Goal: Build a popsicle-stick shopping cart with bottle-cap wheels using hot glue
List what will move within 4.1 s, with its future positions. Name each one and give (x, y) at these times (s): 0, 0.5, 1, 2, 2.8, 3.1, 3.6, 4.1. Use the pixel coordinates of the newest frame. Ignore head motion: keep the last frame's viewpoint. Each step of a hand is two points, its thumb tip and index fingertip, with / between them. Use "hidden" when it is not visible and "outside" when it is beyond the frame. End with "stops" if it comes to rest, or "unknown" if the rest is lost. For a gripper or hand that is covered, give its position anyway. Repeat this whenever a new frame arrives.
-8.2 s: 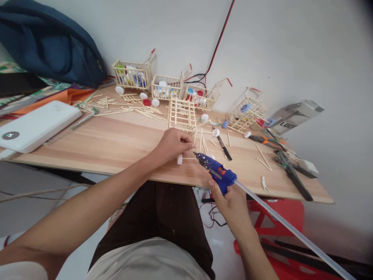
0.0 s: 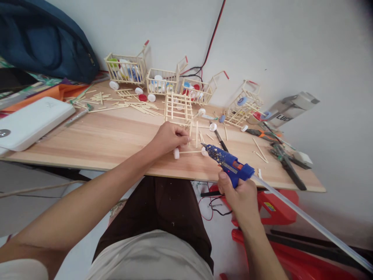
blue hot glue gun: (230, 163) (216, 165) (215, 165) (219, 168) (311, 167) (266, 153) (255, 158) (256, 158)
right hand: (220, 172)/(218, 182) (209, 172)/(207, 179) (207, 172)/(207, 179) (209, 175)/(208, 172) (268, 172)/(257, 169) (257, 167)/(264, 153) (261, 168)/(257, 155) (250, 155)/(246, 144)

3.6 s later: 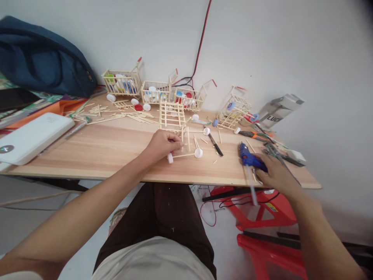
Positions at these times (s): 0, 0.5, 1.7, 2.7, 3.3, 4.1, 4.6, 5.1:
left hand: (184, 146)/(182, 148) (183, 145)/(181, 147) (177, 144)/(175, 147) (177, 145)/(176, 149) (176, 147)/(175, 150) stops
right hand: (256, 168)/(251, 156) (240, 156)/(236, 146) (188, 156)/(190, 155) (188, 153)/(186, 149) (188, 154)/(188, 154) stops

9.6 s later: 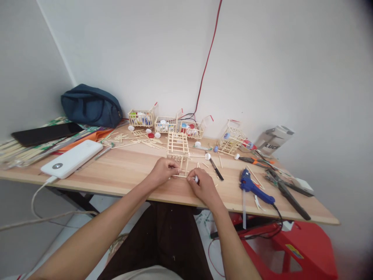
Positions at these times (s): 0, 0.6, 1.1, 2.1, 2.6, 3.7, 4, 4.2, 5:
right hand: (190, 178)/(190, 180) (190, 178)/(190, 180) (190, 178)/(190, 181) (190, 179)/(190, 181) (190, 179)/(190, 181) (191, 179)/(189, 178) (190, 178)/(188, 171) (189, 179)/(188, 172) (191, 176)/(191, 174)

